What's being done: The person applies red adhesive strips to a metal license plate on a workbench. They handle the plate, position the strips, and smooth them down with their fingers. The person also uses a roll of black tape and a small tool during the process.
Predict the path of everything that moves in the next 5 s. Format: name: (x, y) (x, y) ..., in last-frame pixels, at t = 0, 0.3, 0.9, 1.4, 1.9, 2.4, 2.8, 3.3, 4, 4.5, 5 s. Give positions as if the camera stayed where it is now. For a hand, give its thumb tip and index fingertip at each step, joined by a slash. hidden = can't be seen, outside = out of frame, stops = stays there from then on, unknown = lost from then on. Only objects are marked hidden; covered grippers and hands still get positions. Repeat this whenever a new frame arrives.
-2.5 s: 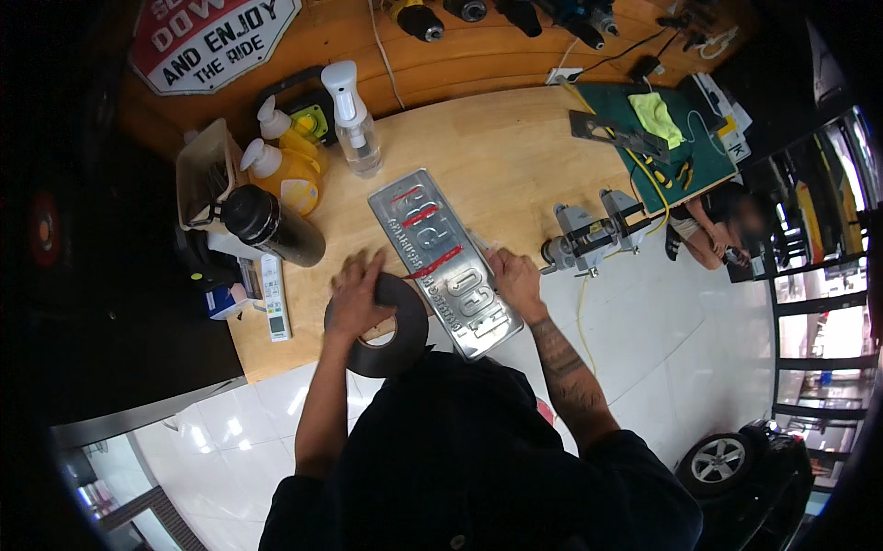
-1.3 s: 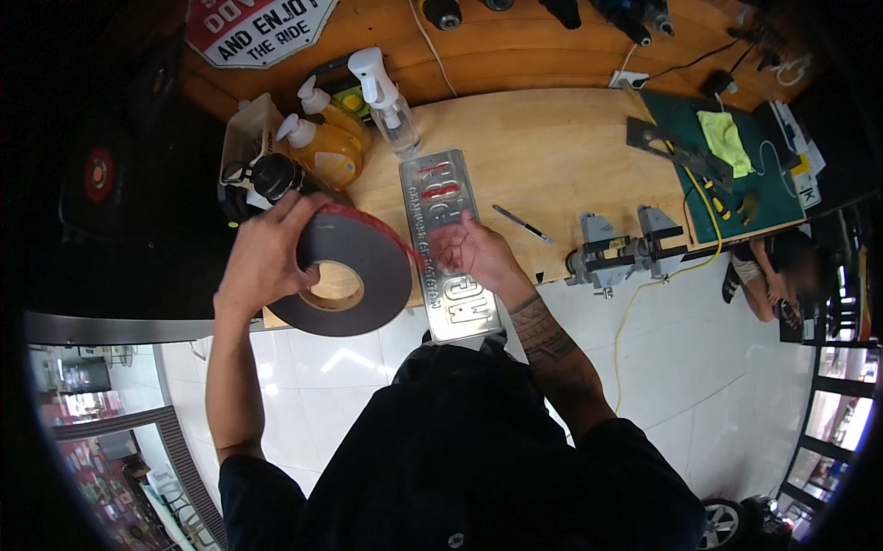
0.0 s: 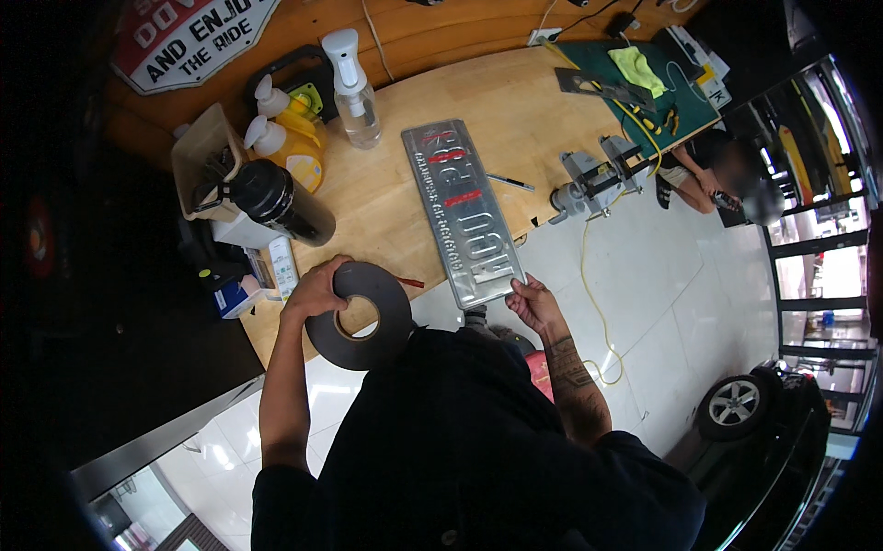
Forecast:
silver metal license plate: (461, 212) (451, 206) (434, 208) (428, 225) (415, 211) (448, 196) (459, 233) (436, 249) (432, 242) stops
black tape roll with red backing: (359, 315) (354, 317) (363, 384) (405, 435) (415, 434) (368, 420) (344, 404) (338, 395) (360, 364) (366, 300) (357, 298)
left hand: (345, 306)/(351, 265) (340, 308)/(347, 266) (348, 379)/(344, 332) (393, 437)/(363, 409) (404, 440)/(372, 415) (354, 421)/(334, 389) (331, 402)/(316, 358) (322, 391)/(309, 344) (338, 360)/(322, 304) (343, 293)/(344, 238) (349, 278)/(352, 234)
right hand: (516, 281)/(513, 275) (492, 284)/(487, 278) (488, 163)/(486, 162) (477, 154)/(402, 151) (479, 173)/(406, 182) (517, 216)/(447, 160) (479, 291)/(490, 213) (432, 309)/(466, 252) (458, 279)/(450, 290) (419, 247)/(417, 254) (424, 201)/(424, 206)

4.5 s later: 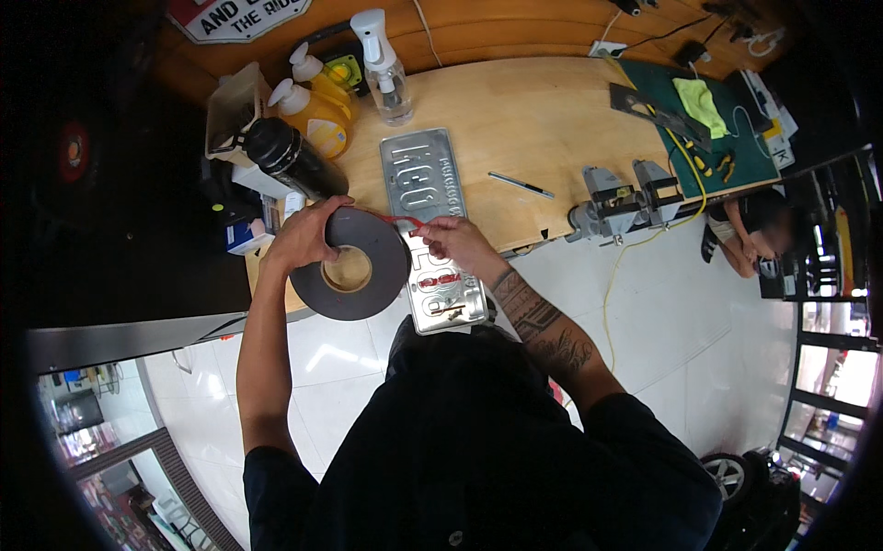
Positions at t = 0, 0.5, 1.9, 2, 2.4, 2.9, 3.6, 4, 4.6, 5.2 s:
left hand: (335, 254)/(349, 203) (353, 243)/(366, 203) (404, 198)/(406, 189) (407, 205)/(408, 195) (409, 207)/(411, 197) (405, 195)/(409, 187) (393, 188)/(384, 167) (395, 185)/(383, 188) stops
right hand: (423, 229)/(420, 235) (442, 187)/(441, 191) (451, 184)/(457, 174) (453, 189)/(458, 178) (457, 193)/(462, 182) (457, 183)/(460, 175) (453, 176)/(459, 170) (455, 175)/(460, 171) (437, 185)/(460, 170) (415, 193)/(463, 166)

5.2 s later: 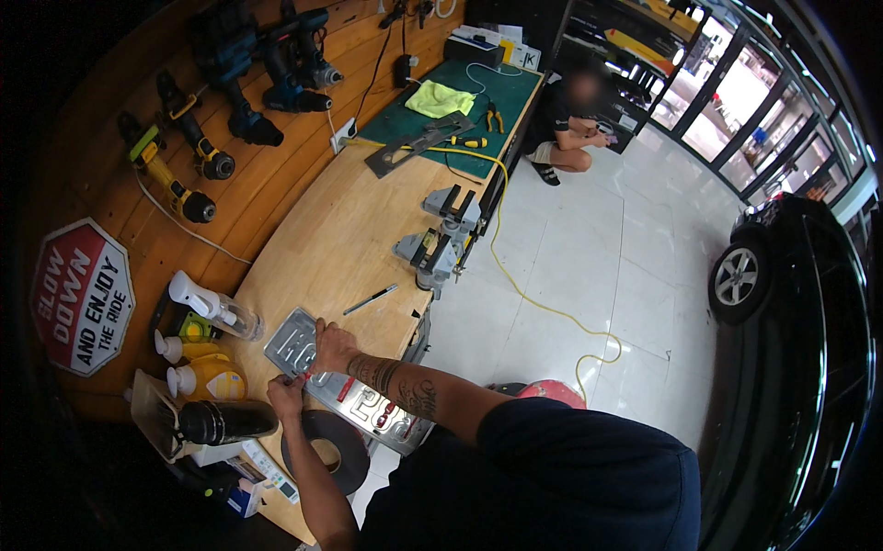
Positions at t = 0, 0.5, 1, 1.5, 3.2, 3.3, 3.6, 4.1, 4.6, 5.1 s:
right hand: (314, 373)/(325, 325) (310, 378)/(323, 317) (318, 361)/(320, 319) (323, 347)/(316, 319) stops

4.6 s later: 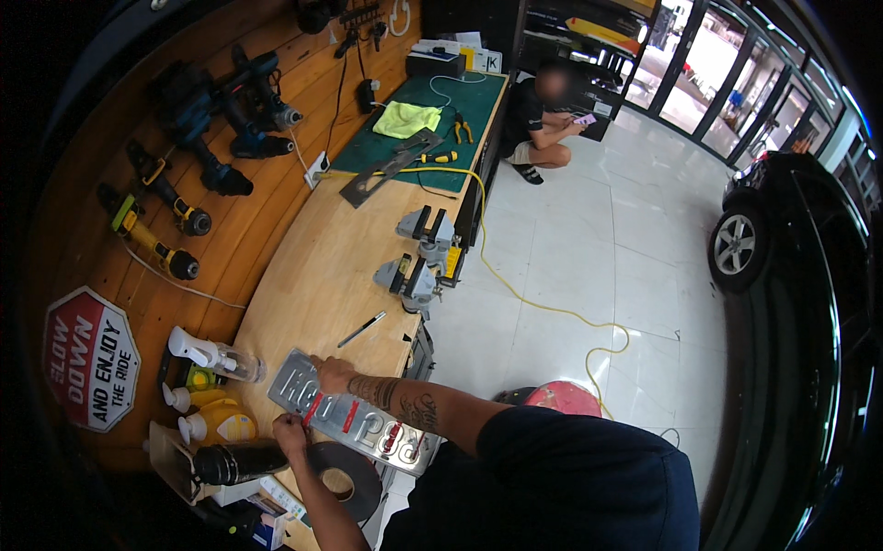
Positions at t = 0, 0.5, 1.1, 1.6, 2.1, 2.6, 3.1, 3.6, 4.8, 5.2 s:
right hand: (322, 382)/(314, 358) (323, 387)/(313, 359) (324, 384)/(315, 360) (323, 386)/(315, 361) (322, 390)/(312, 359) (323, 388)/(314, 363) (320, 390)/(311, 357) (320, 508)/(293, 497) (322, 326)/(316, 327) (363, 329)/(360, 321)

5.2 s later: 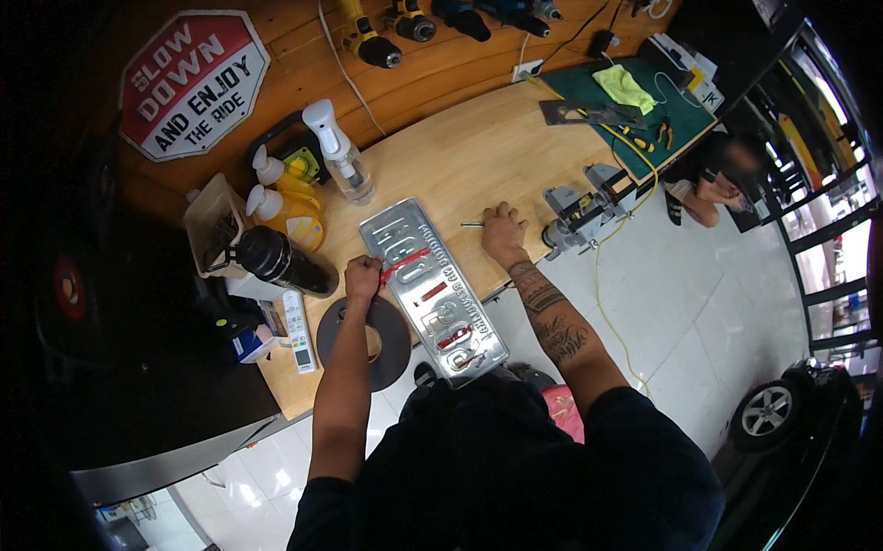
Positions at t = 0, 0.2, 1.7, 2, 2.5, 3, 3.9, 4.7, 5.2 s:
slim metal utility knife: (483, 225) (494, 222) (419, 277) (416, 275) (408, 281) (409, 285) (437, 271) (396, 239) (402, 240)
left hand: (380, 256)/(378, 270) (382, 255)/(381, 270) (392, 252)/(384, 270) (392, 253)/(383, 271) (391, 254)/(383, 269) (392, 257)/(383, 271) (380, 246)/(371, 264) (363, 259)/(352, 242) (379, 258)/(369, 244)
right hand: (490, 226)/(492, 217) (500, 231)/(502, 224) (426, 283)/(431, 289) (426, 286)/(431, 288) (414, 294)/(417, 285) (413, 297)/(417, 289) (434, 281)/(439, 274) (394, 257)/(399, 246) (404, 261)/(418, 249)

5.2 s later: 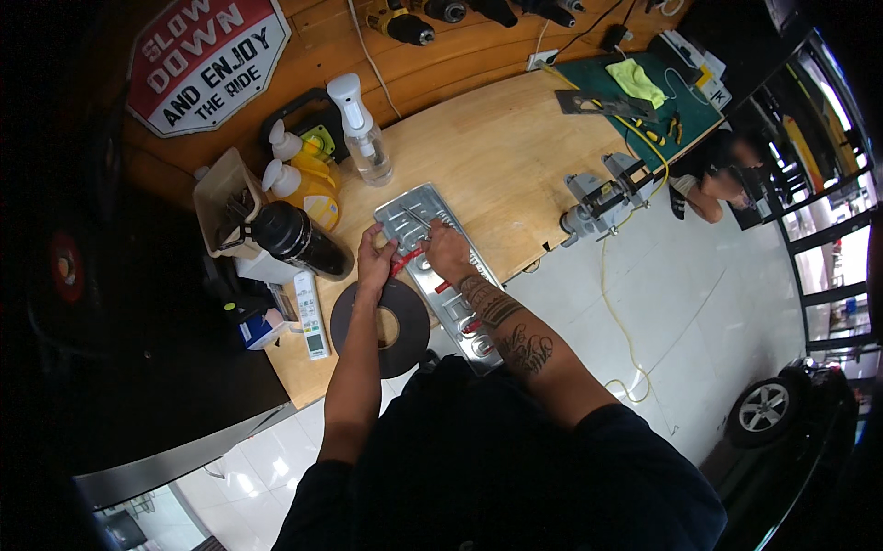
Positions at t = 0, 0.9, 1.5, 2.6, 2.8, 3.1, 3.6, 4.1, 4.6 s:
slim metal utility knife: (421, 222) (425, 212) (505, 217) stops
left hand: (395, 240)/(384, 226) (376, 236)/(376, 224) (378, 245)/(365, 216) (371, 318)/(358, 277) (370, 321)/(364, 279) (370, 301)/(383, 251) (362, 298)/(364, 254) (374, 317)/(379, 268) (372, 307)/(377, 262)
right hand: (419, 244)/(434, 232) (431, 224)/(439, 221) (383, 238)/(390, 232) (405, 226)/(400, 222) (415, 223)/(414, 220) (430, 199)/(428, 202) (425, 203)/(426, 208) (439, 230)/(441, 228) (440, 211)/(440, 212)

